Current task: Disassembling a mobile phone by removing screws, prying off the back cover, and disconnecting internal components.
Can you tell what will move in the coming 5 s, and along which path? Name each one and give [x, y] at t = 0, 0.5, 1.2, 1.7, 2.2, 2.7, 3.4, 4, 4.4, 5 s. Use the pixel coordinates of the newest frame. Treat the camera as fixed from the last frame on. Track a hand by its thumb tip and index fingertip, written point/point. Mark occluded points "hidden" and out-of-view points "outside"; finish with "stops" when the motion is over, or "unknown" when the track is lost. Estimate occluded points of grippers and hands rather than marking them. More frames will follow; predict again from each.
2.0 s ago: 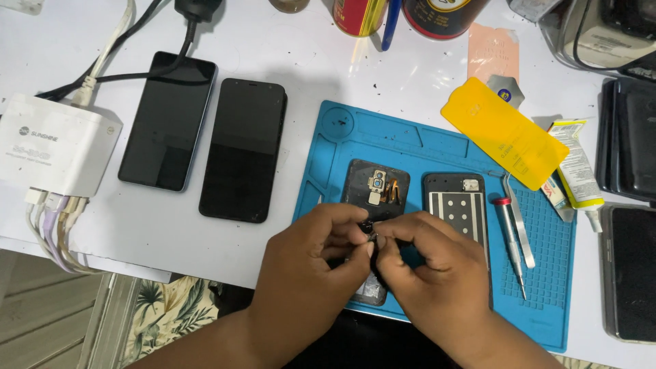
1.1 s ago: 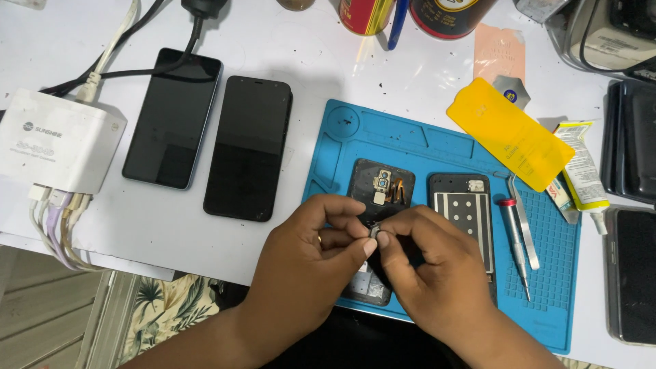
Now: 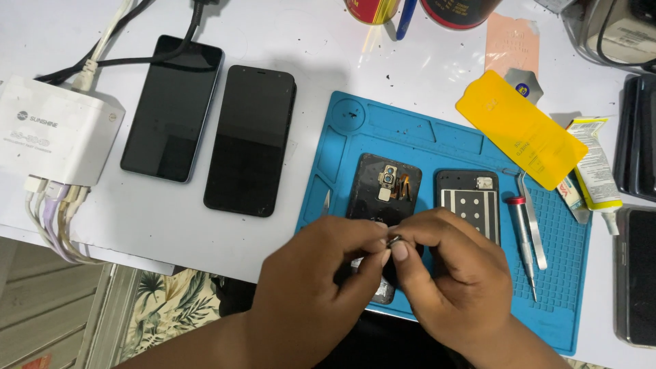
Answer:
small silver speaker module: [393, 240] [390, 233] [363, 222] [390, 226] [392, 230] [389, 221] hidden hidden [390, 113] [390, 113]
Oppo phone body with screen and battery: [469, 221] [469, 221] [469, 221] [469, 221] [469, 221] [469, 221] [469, 221] [469, 221] [489, 247] [529, 221]
black phone midframe with metal plate: [469, 213] [469, 213] [469, 213] [469, 213] [469, 213] [469, 213] [469, 213] [469, 213] [537, 260] hidden
left hand: [379, 254]/[380, 237] [377, 244]/[380, 213] [379, 229]/[367, 220] [385, 237]/[390, 222] [389, 244]/[392, 235] [377, 229]/[386, 227] [382, 116]/[396, 126] [422, 178]/[428, 165] [456, 271]/[445, 257] [440, 219]/[435, 210]
right hand: [399, 239]/[393, 241] [402, 234]/[396, 238] [413, 228]/[408, 222] [406, 230]/[398, 223] [390, 235]/[399, 224] [407, 232]/[408, 228] [427, 238]/[425, 237] [495, 278]/[516, 233] [505, 267]/[520, 227] [542, 252]/[552, 226]

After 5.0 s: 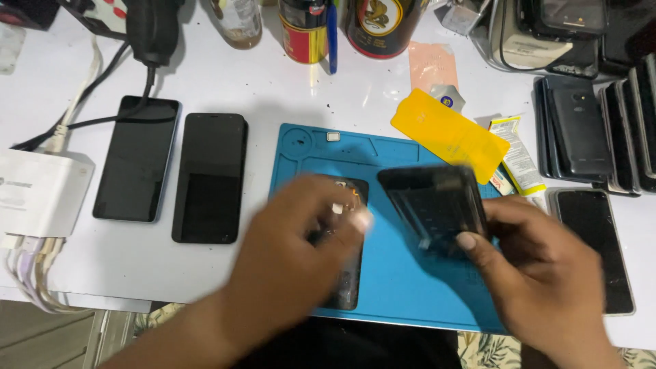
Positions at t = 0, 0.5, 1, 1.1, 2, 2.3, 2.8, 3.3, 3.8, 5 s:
Oppo phone body with screen and battery: [436, 210] [341, 168] [347, 162] [349, 160] [366, 153] [364, 148] [367, 171] [348, 163] [339, 124] [305, 145]
left hand: [358, 218]/[354, 211] [362, 124]/[347, 150] [362, 147]/[355, 142] [363, 147]/[353, 141] [373, 176]/[356, 154] [371, 182]/[357, 140] [371, 210]/[354, 179] [345, 173]/[347, 176] [334, 117]/[332, 91] [331, 134]/[318, 100]
right hand: [464, 236]/[470, 212] [430, 168]/[478, 112] [399, 193]/[413, 139] [397, 195]/[413, 139] [422, 179]/[418, 164] [420, 189]/[415, 160] [405, 233]/[376, 203] [381, 225]/[378, 200] [388, 214]/[399, 202] [376, 222]/[379, 236]

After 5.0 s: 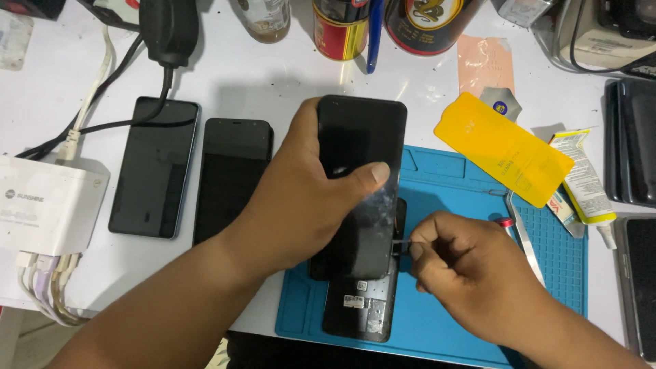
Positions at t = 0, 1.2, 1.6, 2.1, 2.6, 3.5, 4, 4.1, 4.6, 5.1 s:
Oppo phone body with screen and battery: [357, 190] [373, 209] [383, 224] [392, 233] [381, 234] [373, 242] [377, 258] [376, 258] [396, 154] [379, 159]
left hand: [380, 164]/[361, 116] [407, 187]/[386, 141] [422, 217]/[397, 160] [430, 251]/[414, 184] [410, 263]/[411, 194] [405, 268]/[402, 202] [404, 301]/[416, 212] [408, 296]/[414, 203] [349, 123]/[361, 96] [339, 126]/[343, 100]
right hand: [415, 250]/[418, 267] [409, 258]/[404, 209] [423, 241]/[444, 172] [455, 212]/[449, 187] [450, 214]/[439, 199] [433, 217]/[426, 214] [427, 237]/[401, 192] [429, 235]/[408, 176] [446, 231]/[464, 174] [439, 226]/[441, 169]

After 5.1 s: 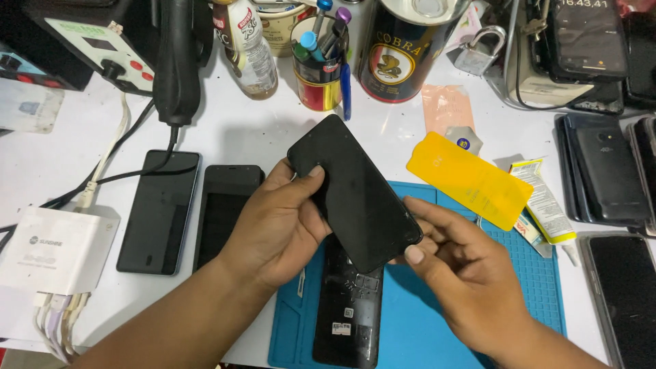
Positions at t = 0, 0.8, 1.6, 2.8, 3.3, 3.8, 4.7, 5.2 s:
Oppo phone body with screen and battery: [355, 195] [349, 215] [367, 248] [379, 253] [381, 257] [352, 230] [327, 233] [329, 236]
black phone midframe with metal plate: hidden hidden hidden hidden hidden [371, 230] [401, 224] [404, 232]
left hand: [317, 169]/[322, 146] [343, 180]/[347, 168] [394, 274]/[345, 155] [387, 302]/[379, 170] [385, 309]/[381, 177] [350, 228]/[348, 164] [291, 165]/[361, 163] [293, 163]/[369, 171]
right hand: [410, 251]/[409, 201] [383, 301]/[379, 228] [386, 273]/[387, 218] [425, 242]/[423, 209] [430, 238]/[422, 216] [392, 341]/[396, 222] [446, 252]/[447, 238] [441, 214]/[434, 189]

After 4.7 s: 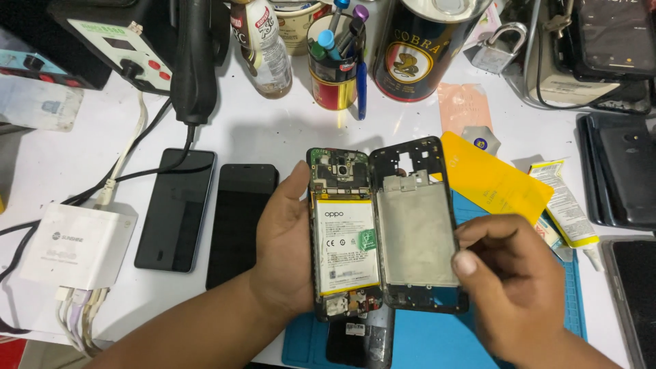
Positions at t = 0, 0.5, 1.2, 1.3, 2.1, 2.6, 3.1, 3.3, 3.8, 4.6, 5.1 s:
Oppo phone body with screen and battery: [344, 234] [346, 237] [321, 218] [322, 218] [381, 255] [440, 287] [457, 301] stops
black phone midframe with metal plate: [418, 225] [420, 233] [514, 246] [478, 277] [414, 295] stops
left hand: [310, 165]/[380, 164] [311, 163]/[388, 171] [267, 152]/[348, 149] [271, 153]/[348, 153] [382, 261]/[420, 211] [392, 231]/[380, 186] [414, 282]/[419, 256] [420, 279]/[425, 256] [401, 241]/[405, 225] [410, 313]/[437, 291] [406, 337]/[437, 300]
right hand: [465, 255]/[465, 240] [459, 215]/[451, 190] [557, 239]/[563, 207] [512, 271]/[505, 242] [432, 319]/[423, 277] [472, 336]/[465, 301] [491, 348]/[490, 315] [478, 349]/[482, 311] [532, 305]/[542, 277] [492, 297]/[480, 277] [484, 286]/[476, 270]

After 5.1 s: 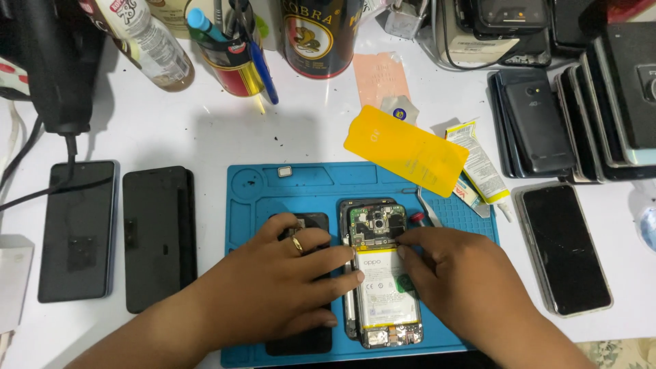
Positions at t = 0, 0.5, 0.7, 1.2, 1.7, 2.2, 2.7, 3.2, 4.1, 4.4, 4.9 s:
curved metal tweezers: [429, 210] [429, 210] [429, 210] [429, 210] [429, 210] [429, 210] [435, 202] [438, 225] [422, 232] [396, 234] [391, 235]
left hand: [333, 320]/[355, 280] [330, 322]/[355, 282] [322, 322]/[355, 282] [324, 323]/[355, 280] [322, 324]/[356, 280] [321, 326]/[355, 279] [321, 328]/[358, 278] [322, 325]/[357, 276] [329, 312]/[352, 273] [331, 316]/[351, 273] [330, 320]/[351, 274]
right hand: [405, 255]/[399, 241] [394, 255]/[401, 246] [396, 254]/[405, 251] [397, 255]/[403, 245] [395, 254]/[405, 254] [456, 220]/[455, 206] [442, 220]/[450, 213] [440, 252]/[441, 223] [423, 262]/[423, 224] [413, 259]/[398, 230] [408, 254]/[399, 239]

